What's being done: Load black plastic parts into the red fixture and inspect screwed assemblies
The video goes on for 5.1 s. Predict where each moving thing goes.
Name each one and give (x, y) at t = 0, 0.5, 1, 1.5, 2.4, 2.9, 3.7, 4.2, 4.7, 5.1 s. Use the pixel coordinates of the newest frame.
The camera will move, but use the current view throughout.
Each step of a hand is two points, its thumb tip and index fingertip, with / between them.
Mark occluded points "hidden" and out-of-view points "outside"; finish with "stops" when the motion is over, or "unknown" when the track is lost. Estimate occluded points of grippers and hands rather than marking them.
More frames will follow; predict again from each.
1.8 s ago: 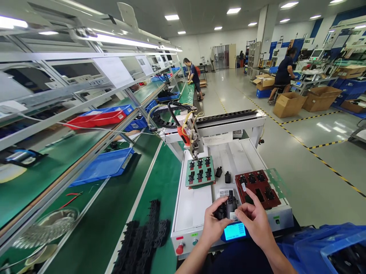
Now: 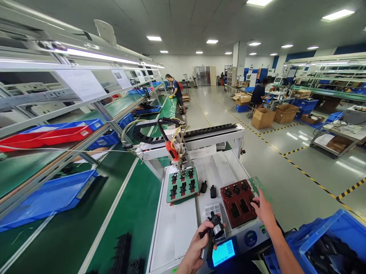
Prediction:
black plastic pump assembly: (207, 245) (221, 244) (204, 214) (202, 215) hidden hidden hidden hidden hidden hidden
black plastic pump assembly: (216, 225) (220, 229) (209, 228) (208, 229) (257, 214) hidden hidden hidden hidden hidden
black plastic pump assembly: (253, 202) (232, 220) (219, 223) (219, 222) (270, 232) hidden hidden hidden hidden hidden
sheet of label stickers: (213, 212) (213, 212) (213, 212) (213, 212) (213, 212) (213, 212) (220, 224) (219, 219) stops
left hand: (208, 234)/(213, 226) (223, 235)/(228, 220) (223, 233)/(214, 214) (222, 229)/(215, 213) (266, 243)/(272, 223) outside/(302, 259) (213, 219)/(214, 209) (213, 211)/(213, 212) stops
right hand: (254, 200)/(256, 189) (238, 203)/(244, 189) (229, 216)/(229, 221) (223, 225)/(225, 236) (263, 233)/(255, 215) unknown

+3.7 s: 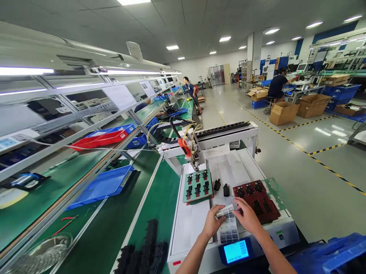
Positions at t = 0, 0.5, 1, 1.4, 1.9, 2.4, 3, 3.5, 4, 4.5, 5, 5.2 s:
black plastic pump assembly: (241, 193) (241, 193) (241, 193) (241, 193) (241, 193) (241, 193) (241, 190) (227, 214) (226, 211) (225, 209) (224, 210) (229, 210)
sheet of label stickers: (228, 224) (227, 219) (225, 218) (225, 220) (225, 217) (222, 216) (220, 211) (205, 199) stops
left hand: (224, 218)/(226, 208) (223, 210)/(224, 211) (223, 209)/(223, 212) (222, 210)/(223, 213) (222, 209)/(224, 214) (226, 209)/(228, 211) (228, 213)/(227, 205) (227, 224)/(224, 204) (227, 221)/(222, 204) (226, 221)/(222, 203) (225, 221)/(220, 203) (226, 223)/(226, 208)
right hand: (235, 210)/(233, 204) (232, 208)/(232, 212) (233, 211)/(230, 211) (232, 209)/(231, 194) (231, 206)/(236, 189) (226, 205)/(231, 188) (238, 187)/(244, 174) (234, 197)/(245, 178) (229, 211)/(237, 186) (228, 210)/(236, 185) (228, 213)/(235, 195) (223, 215)/(232, 189)

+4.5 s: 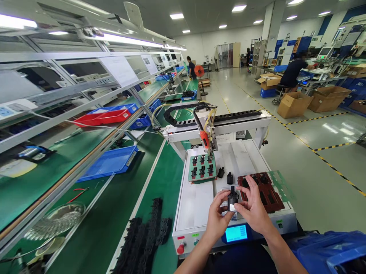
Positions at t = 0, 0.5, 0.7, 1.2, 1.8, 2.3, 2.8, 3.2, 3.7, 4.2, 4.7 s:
black plastic pump assembly: (233, 199) (231, 200) (236, 200) (224, 214) (221, 210) (221, 211) (220, 211) (219, 210) (221, 212) (221, 224) (230, 229)
black plastic pump assembly: (255, 180) (255, 180) (255, 180) (256, 180) (232, 203) (231, 203) (230, 203) (230, 203) (233, 204) (225, 203) (237, 209)
black plastic pump assembly: (264, 179) (264, 179) (264, 179) (264, 179) (264, 179) (264, 179) (264, 179) (264, 179) (264, 179) (265, 179) (250, 193)
left hand: (234, 211)/(231, 194) (233, 211)/(228, 194) (234, 213)/(234, 198) (225, 209)/(224, 206) (234, 216)/(227, 197) (234, 214)/(227, 197) (233, 214)/(226, 198) (231, 214)/(225, 198) (232, 214)/(227, 199) (224, 215)/(221, 194) (232, 218)/(235, 205)
right hand: (237, 202)/(247, 177) (237, 205)/(248, 189) (230, 205)/(243, 181) (254, 176)/(261, 164) (245, 199)/(250, 182) (236, 206)/(242, 186) (235, 206)/(245, 187) (235, 208)/(244, 195) (230, 210)/(243, 187) (263, 177)/(271, 170) (259, 183)/(267, 177)

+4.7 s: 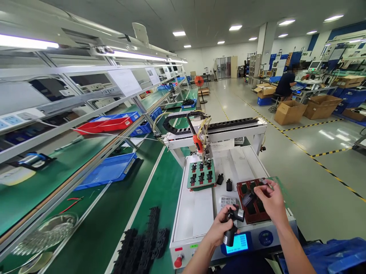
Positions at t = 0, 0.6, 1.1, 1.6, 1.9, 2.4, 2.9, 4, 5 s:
black plastic pump assembly: (229, 235) (219, 204) (220, 206) (222, 207) hidden hidden hidden hidden hidden
black plastic pump assembly: (237, 215) (222, 220) (224, 222) (225, 222) (251, 226) hidden hidden hidden hidden
black plastic pump assembly: (249, 198) (232, 212) (233, 213) (235, 216) (263, 223) hidden hidden hidden hidden
sheet of label stickers: (226, 203) (226, 203) (226, 203) (226, 203) (226, 203) (226, 203) (226, 203) (229, 210) (229, 215)
left hand: (232, 223)/(235, 211) (238, 224)/(229, 203) (239, 225)/(230, 204) (242, 230)/(232, 206) (262, 236)/(260, 214) unknown
right hand: (257, 187)/(265, 181) (241, 210)/(243, 218) (237, 214)/(239, 225) (242, 217)/(245, 207) (261, 231)/(261, 218) unknown

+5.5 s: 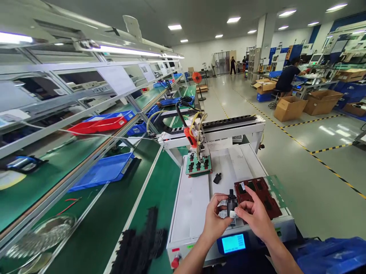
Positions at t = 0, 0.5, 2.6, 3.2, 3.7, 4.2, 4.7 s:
black plastic pump assembly: (217, 178) (217, 178) (230, 189) (232, 231) (232, 233) (232, 223) (230, 220)
left hand: (232, 215)/(228, 200) (231, 219)/(228, 204) (227, 193)/(230, 196) (238, 253)/(225, 217) (231, 244)/(225, 225) (240, 246)/(228, 215) (237, 240)/(226, 211)
right hand: (237, 206)/(244, 187) (233, 210)/(243, 188) (312, 248)/(327, 231) (238, 240)/(241, 199) (248, 242)/(249, 254) (236, 230)/(241, 241) (232, 229)/(236, 239)

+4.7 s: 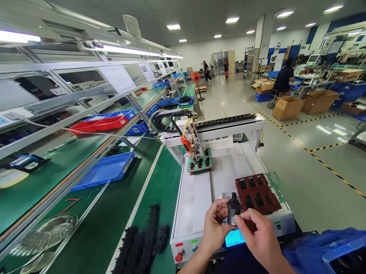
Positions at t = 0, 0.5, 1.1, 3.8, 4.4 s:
black plastic pump assembly: (234, 210) (236, 215) (239, 239) hidden hidden
left hand: (241, 227)/(230, 203) (235, 224)/(232, 211) (236, 243)/(232, 235) (212, 236)/(208, 221) (254, 194)/(253, 175)
right hand: (236, 217)/(239, 227) (234, 228)/(237, 230) (242, 255)/(242, 246) (238, 205)/(231, 198) (263, 180)/(259, 174)

